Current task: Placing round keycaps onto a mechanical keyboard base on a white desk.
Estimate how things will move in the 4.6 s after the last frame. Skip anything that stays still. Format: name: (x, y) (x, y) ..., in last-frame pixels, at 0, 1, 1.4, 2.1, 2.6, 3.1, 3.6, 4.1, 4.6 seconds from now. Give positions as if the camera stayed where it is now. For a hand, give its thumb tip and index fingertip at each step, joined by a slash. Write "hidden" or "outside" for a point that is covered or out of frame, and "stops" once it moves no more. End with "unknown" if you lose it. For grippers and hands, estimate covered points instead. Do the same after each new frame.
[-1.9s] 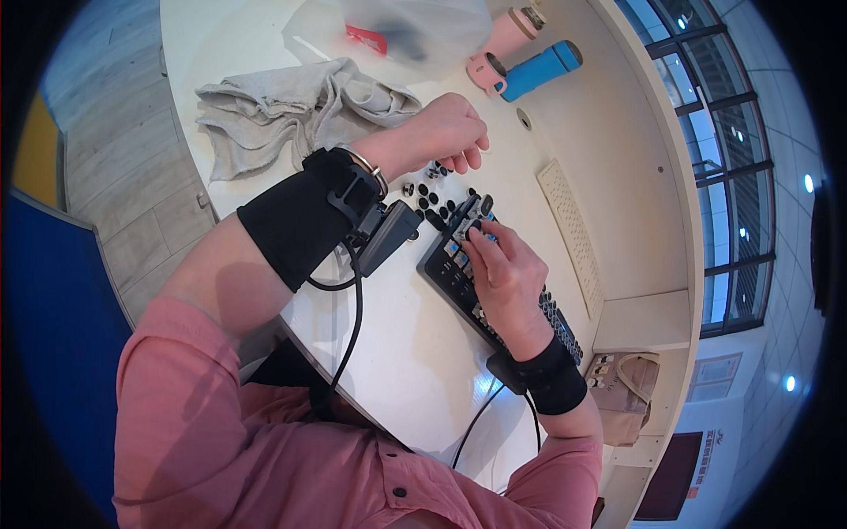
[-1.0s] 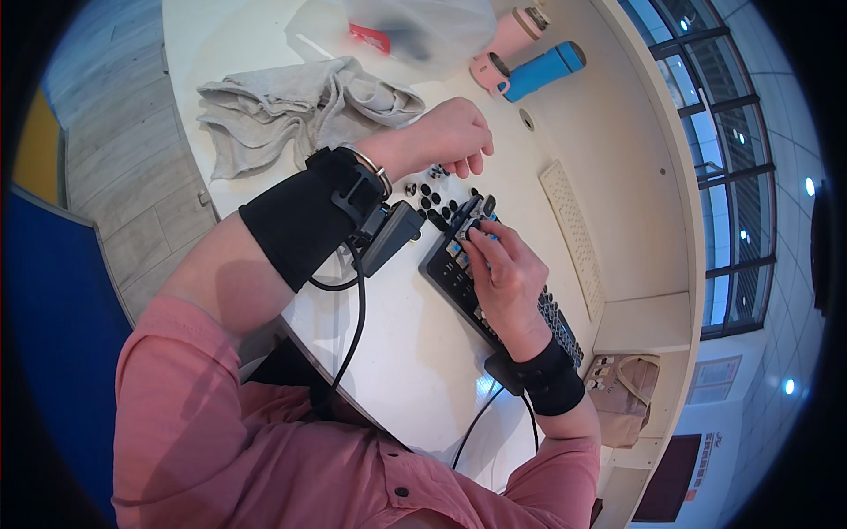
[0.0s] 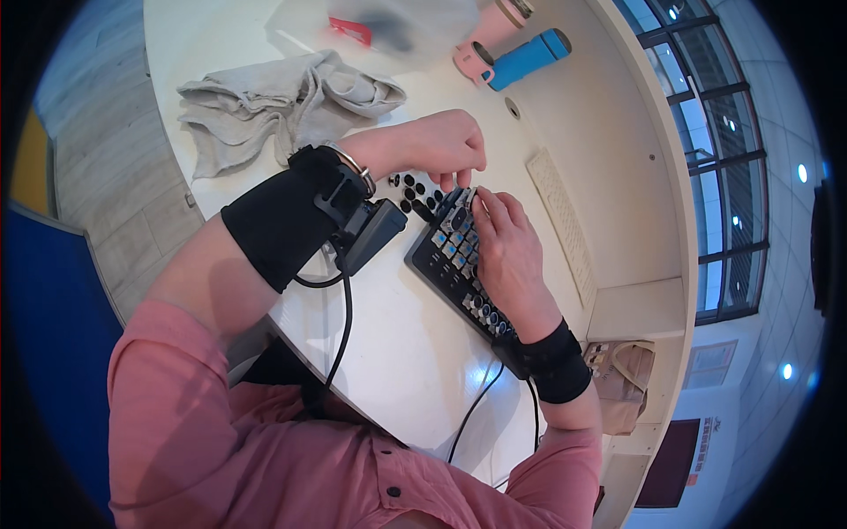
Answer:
oblong black keycap: (422, 210) (422, 210) (422, 210) (422, 210) (423, 205) (487, 172) (497, 215) stops
left hand: (471, 160)/(472, 168) (469, 158)/(469, 167) (475, 158)/(472, 170) (453, 104)/(455, 112) (453, 94)/(453, 103) (455, 99)/(455, 109) (448, 109)/(450, 116) stops
right hand: (489, 234)/(481, 196) (481, 204)/(480, 190) (471, 200)/(471, 185) (475, 175)/(476, 167) (430, 216)/(436, 204) (484, 181)/(483, 171) (497, 217)/(499, 211) (496, 229)/(495, 217) (491, 225)/(493, 212)

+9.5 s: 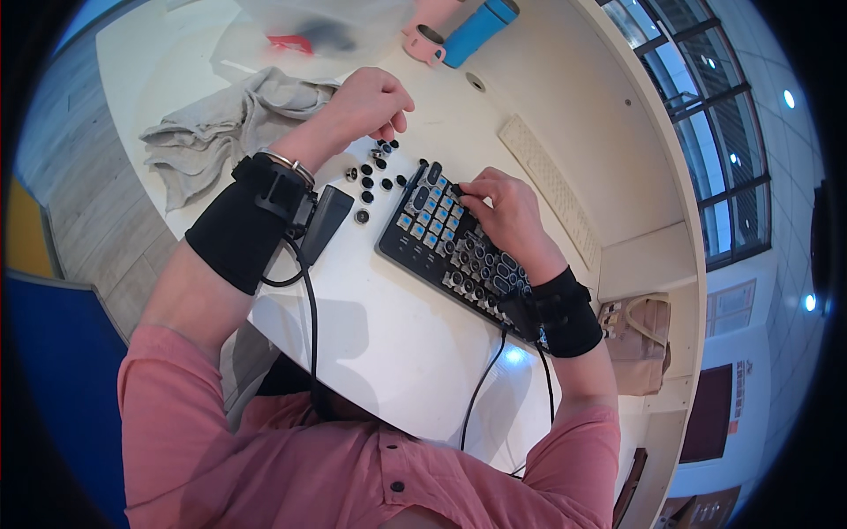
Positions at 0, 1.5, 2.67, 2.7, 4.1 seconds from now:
round black keycap: (422, 163) (422, 163) (417, 143) (417, 142) (446, 172)
left hand: (404, 101)/(407, 110) (398, 99)/(403, 108) (383, 119)/(375, 123) (383, 120)/(374, 123) (378, 124)/(371, 126)
right hand: (468, 197)/(464, 188) (468, 192)/(467, 173) (419, 149)/(425, 154) (419, 145)/(423, 151) (449, 170)/(449, 172)

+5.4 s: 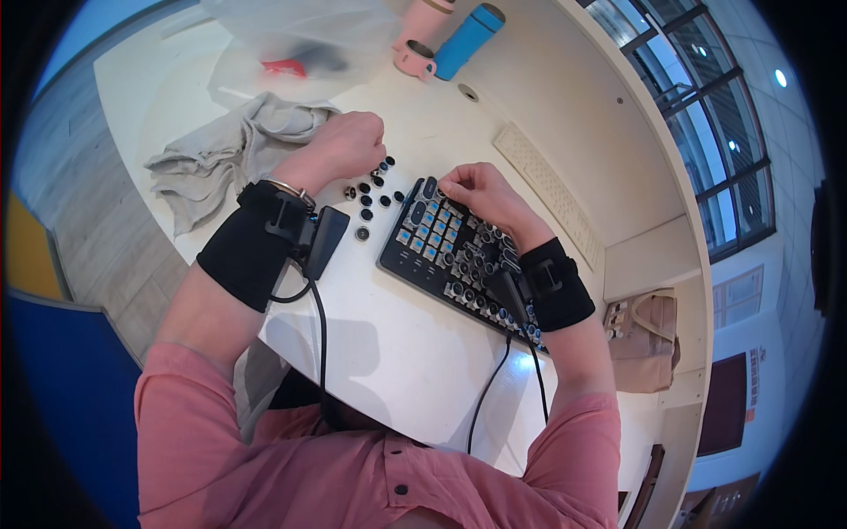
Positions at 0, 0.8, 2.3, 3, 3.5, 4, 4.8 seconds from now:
right hand: (439, 182)/(442, 189) (445, 189)/(444, 187) (448, 195)/(449, 171) (447, 198)/(453, 164) (456, 194)/(462, 161) (446, 195)/(448, 182) (443, 194)/(446, 185)

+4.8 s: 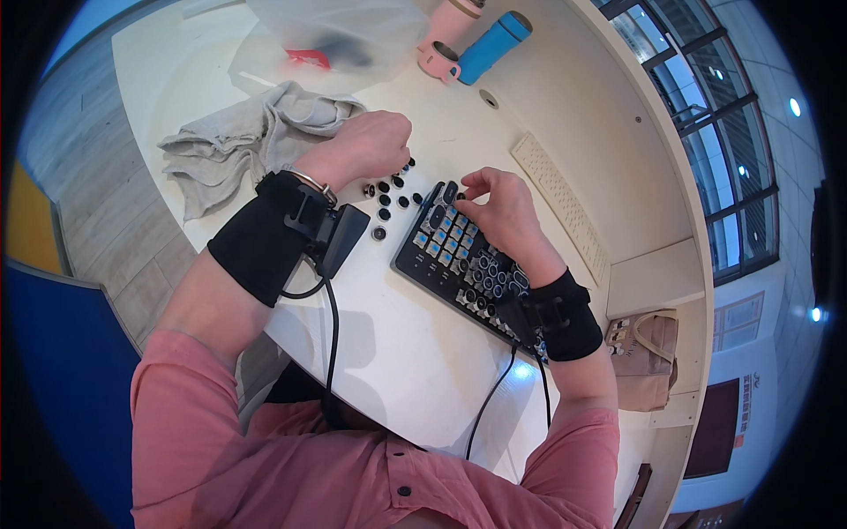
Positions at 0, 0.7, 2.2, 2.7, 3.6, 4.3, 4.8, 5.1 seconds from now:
bunch of round black and chrome keycaps: (404, 168) (404, 168) (404, 168) (404, 168) (412, 160) (407, 143) (422, 167) (434, 178)
left hand: (396, 147)/(389, 146) (395, 146)/(389, 144) (393, 147)/(389, 145) (392, 136)/(386, 138) (392, 168)/(397, 157) (412, 123)/(423, 144) (445, 157)/(447, 180) (460, 167)/(456, 186)
right hand: (461, 199)/(464, 190) (462, 201)/(465, 192) (465, 202)/(465, 193) (464, 164)/(465, 144) (406, 173)/(408, 162) (414, 150)/(415, 139) (460, 160)/(469, 152) (470, 170)/(473, 164)

